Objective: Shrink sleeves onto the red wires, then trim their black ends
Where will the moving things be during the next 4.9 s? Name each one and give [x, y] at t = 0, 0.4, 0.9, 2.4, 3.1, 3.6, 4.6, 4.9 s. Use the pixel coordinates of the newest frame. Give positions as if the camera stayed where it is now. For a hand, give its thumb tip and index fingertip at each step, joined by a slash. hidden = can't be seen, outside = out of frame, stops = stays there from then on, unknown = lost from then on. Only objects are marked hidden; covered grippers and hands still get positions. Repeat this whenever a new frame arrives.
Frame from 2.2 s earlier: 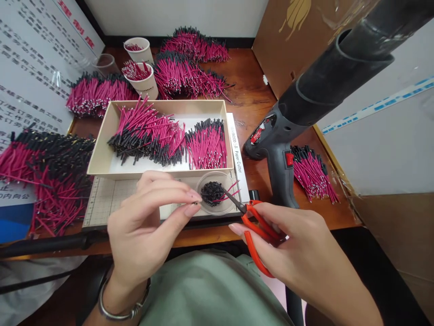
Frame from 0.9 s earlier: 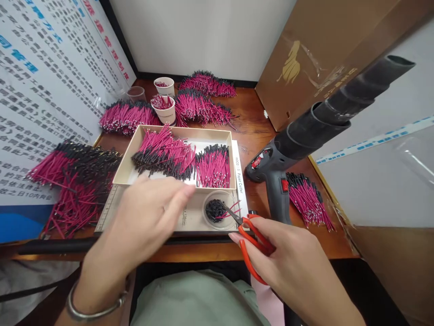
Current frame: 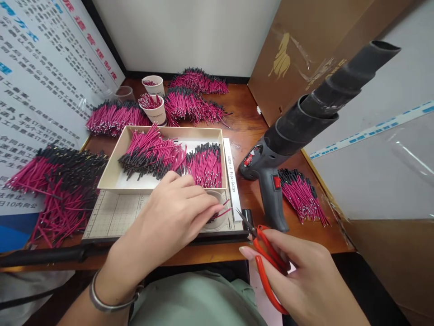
orange-handled scissors: [263, 251] [261, 250] [249, 251] [249, 218] [242, 245] [239, 243] [239, 247] [240, 243]
red wire with black sleeve: hidden hidden hidden [205, 212] [207, 212] [207, 215] stops
left hand: [224, 204]/[213, 211] [210, 171]/[205, 173] [208, 163]/[202, 170] [210, 207]/[212, 214] [201, 205]/[209, 212] [201, 208]/[209, 214] [210, 216]/[212, 219] [208, 214]/[212, 219]
right hand: [241, 242]/[280, 270] [242, 242]/[281, 269] [233, 244]/[269, 268] [218, 209]/[218, 216] [222, 238]/[255, 262] [223, 236]/[252, 259] [221, 242]/[257, 262] [224, 238]/[256, 261]

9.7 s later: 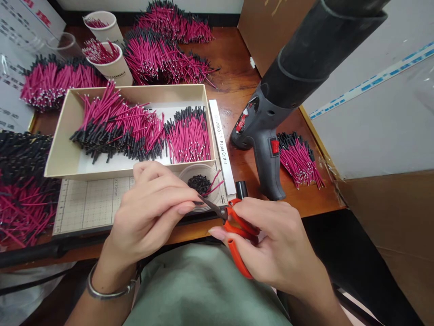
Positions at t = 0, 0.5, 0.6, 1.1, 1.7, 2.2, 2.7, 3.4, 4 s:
orange-handled scissors: [233, 225] [234, 227] [234, 226] [234, 227] [234, 228] [233, 229] [247, 215] [247, 213] [247, 208]
red wire with black sleeve: [194, 203] [194, 204] [194, 204] [194, 204] [193, 205] [192, 204] [158, 183] [7, 60] [78, 131]
left hand: [192, 199]/[200, 202] [193, 198]/[200, 202] [193, 197]/[200, 202] [191, 195]/[201, 204] [191, 199]/[199, 205] [190, 199]/[199, 206] [164, 195]/[179, 188] [19, 54]/[26, 44] [92, 124]/[98, 126]
right hand: [210, 223]/[250, 242] [210, 226]/[255, 243] [211, 226]/[256, 244] [210, 225]/[255, 241] [209, 228]/[255, 243] [210, 227]/[255, 240] [231, 212]/[275, 233] [224, 208]/[271, 230] [229, 204]/[272, 222]

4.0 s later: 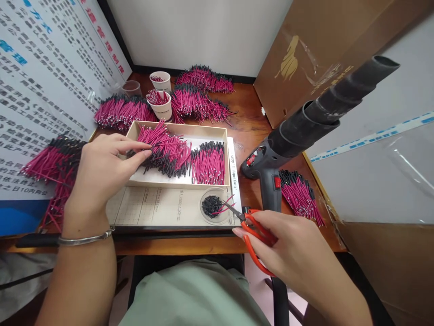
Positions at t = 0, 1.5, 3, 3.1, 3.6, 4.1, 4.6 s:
orange-handled scissors: [252, 229] [271, 240] [235, 235] [235, 235] [235, 235] [235, 234] [237, 240]
red wire with black tip: [225, 202] hidden [203, 204] [203, 205] [206, 207] [205, 203] [201, 201]
left hand: [150, 148]/[150, 148] [191, 200]/[195, 218] [207, 204]/[203, 194] [207, 205]/[202, 197] [209, 206]/[201, 201] [206, 201]/[196, 203] [200, 199]/[189, 201]
right hand: [238, 224]/[271, 245] [253, 230]/[289, 258] [216, 232]/[241, 249] [215, 232]/[241, 250] [216, 231]/[244, 250] [217, 229]/[249, 254] [222, 234]/[252, 258]

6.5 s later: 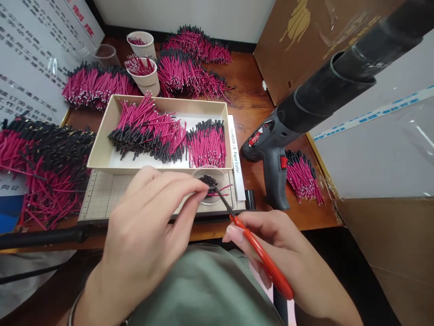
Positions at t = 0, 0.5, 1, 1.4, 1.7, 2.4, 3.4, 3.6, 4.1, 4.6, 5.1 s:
orange-handled scissors: [250, 238] [253, 232] [264, 211] [260, 214] [245, 224] [248, 210] [252, 207] [265, 208] [264, 195] [262, 200] [252, 225]
red wire with black tip: [209, 188] [211, 190] [223, 188] [230, 193] stops
red wire with black sleeve: hidden hidden hidden hidden hidden hidden hidden [223, 115] [217, 194] [223, 192] [217, 192]
left hand: [196, 187]/[205, 190] [199, 188]/[206, 191] [213, 187]/[216, 193] [208, 178]/[209, 184] [196, 167]/[189, 186] [200, 170]/[200, 170] [214, 130]/[212, 139] [213, 127]/[210, 138] [201, 192]/[201, 200] [218, 189]/[222, 191] [209, 190]/[217, 192]
right hand: [216, 226]/[251, 255] [231, 219]/[228, 253] [236, 199]/[235, 215] [233, 206]/[242, 225] [227, 221]/[264, 242] [229, 204]/[247, 226] [230, 204]/[249, 225] [240, 199]/[247, 216] [231, 185]/[232, 194] [229, 189]/[229, 202] [236, 217]/[261, 240]

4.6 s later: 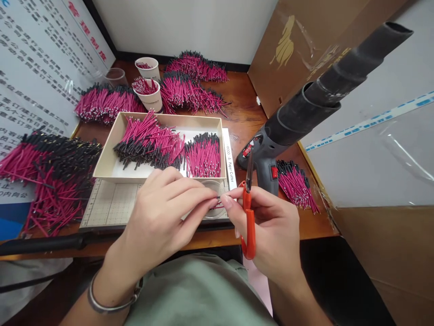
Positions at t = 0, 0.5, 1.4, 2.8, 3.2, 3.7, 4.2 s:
orange-handled scissors: [248, 207] [243, 232] [236, 233] stops
red wire with black sleeve: [214, 199] [210, 200] [205, 203] [203, 204] [204, 206] stops
left hand: [211, 197]/[214, 199] [203, 198]/[211, 199] [199, 200]/[208, 203] [197, 200]/[208, 206] [199, 202]/[208, 206] stops
right hand: [219, 197]/[220, 208] [228, 224]/[251, 246] [223, 228]/[255, 249] [222, 229]/[256, 250] [222, 229]/[255, 251] [221, 230]/[253, 250] [221, 231]/[257, 250]

